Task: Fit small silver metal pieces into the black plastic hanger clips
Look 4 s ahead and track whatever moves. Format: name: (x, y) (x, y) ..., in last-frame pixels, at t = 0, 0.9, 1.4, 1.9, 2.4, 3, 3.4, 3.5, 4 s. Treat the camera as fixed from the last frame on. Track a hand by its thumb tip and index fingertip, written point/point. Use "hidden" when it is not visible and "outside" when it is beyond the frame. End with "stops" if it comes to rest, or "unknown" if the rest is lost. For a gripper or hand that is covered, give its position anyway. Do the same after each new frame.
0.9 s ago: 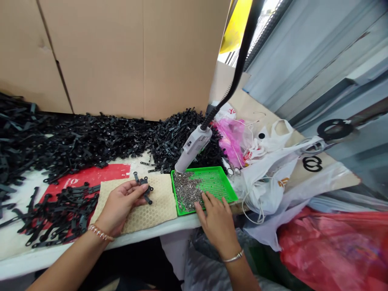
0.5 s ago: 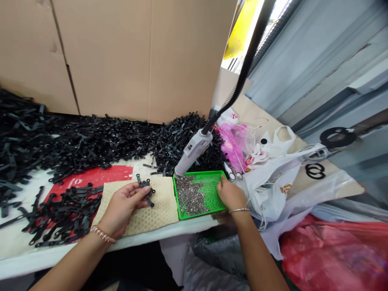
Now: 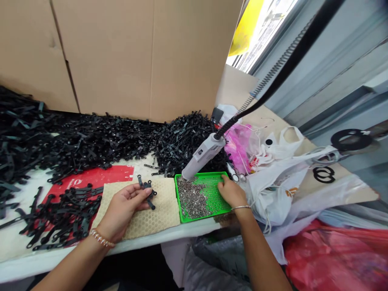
right hand: (222, 183)/(222, 177) (210, 188)/(212, 177) (182, 204)/(186, 186) (176, 198)/(183, 183) (198, 180)/(208, 172) (192, 203)/(197, 187) (182, 207)/(188, 189) (190, 196)/(198, 181) (187, 207)/(194, 188)

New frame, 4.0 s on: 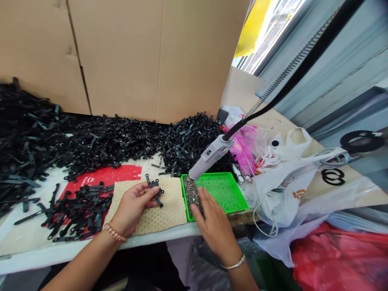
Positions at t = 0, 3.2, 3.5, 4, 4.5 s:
right hand: (194, 205)/(200, 188) (216, 197)/(215, 196) (224, 204)/(221, 205) (209, 205)/(208, 209) (207, 202)/(205, 205)

